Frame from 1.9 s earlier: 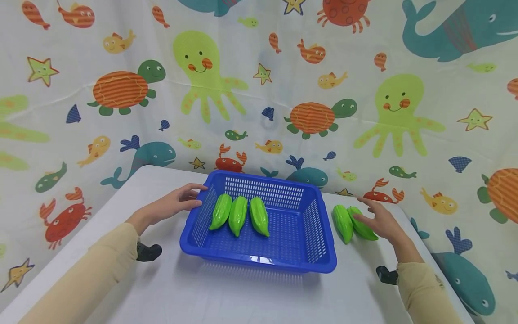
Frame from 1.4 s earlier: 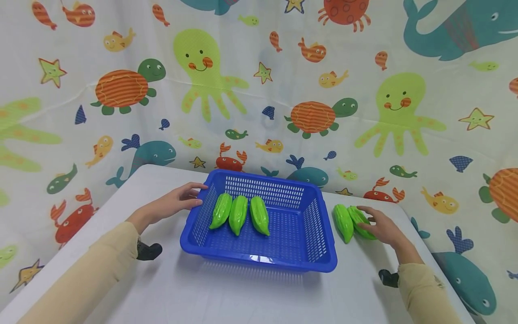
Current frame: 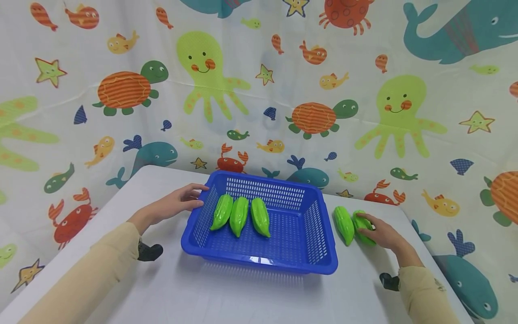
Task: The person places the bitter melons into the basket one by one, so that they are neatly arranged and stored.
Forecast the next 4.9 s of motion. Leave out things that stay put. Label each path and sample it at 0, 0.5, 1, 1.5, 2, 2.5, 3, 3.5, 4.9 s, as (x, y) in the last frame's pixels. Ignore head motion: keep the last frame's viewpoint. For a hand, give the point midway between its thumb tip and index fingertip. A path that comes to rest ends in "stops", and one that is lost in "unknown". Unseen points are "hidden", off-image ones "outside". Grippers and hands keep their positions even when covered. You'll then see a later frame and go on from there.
green bitter melon: (364, 228) (365, 213) (348, 198) (327, 193) (309, 192) (296, 191) (284, 197) (277, 211) (270, 219)
right hand: (354, 224) (355, 208) (339, 191) (317, 186) (300, 187) (286, 185) (273, 193) (265, 207) (260, 216)

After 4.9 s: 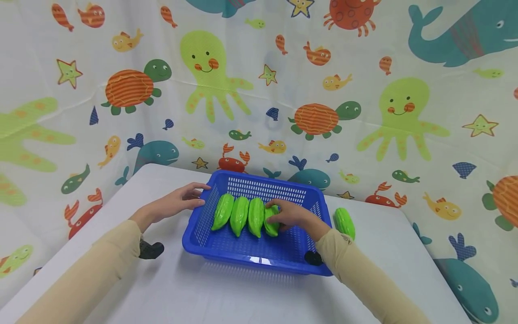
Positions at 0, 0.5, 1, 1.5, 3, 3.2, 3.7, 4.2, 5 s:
right hand: (261, 216) (269, 207) (290, 192) (321, 190) (343, 210) (341, 213) (336, 221) stops

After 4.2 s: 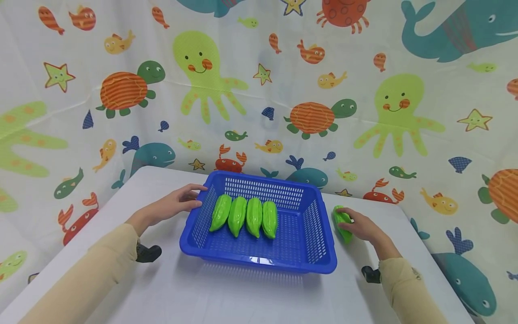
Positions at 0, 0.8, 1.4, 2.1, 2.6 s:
green bitter melon: (342, 223) (343, 224) (341, 198) (307, 192) (290, 201)
right hand: (334, 220) (334, 221) (335, 190) (302, 183) (281, 191)

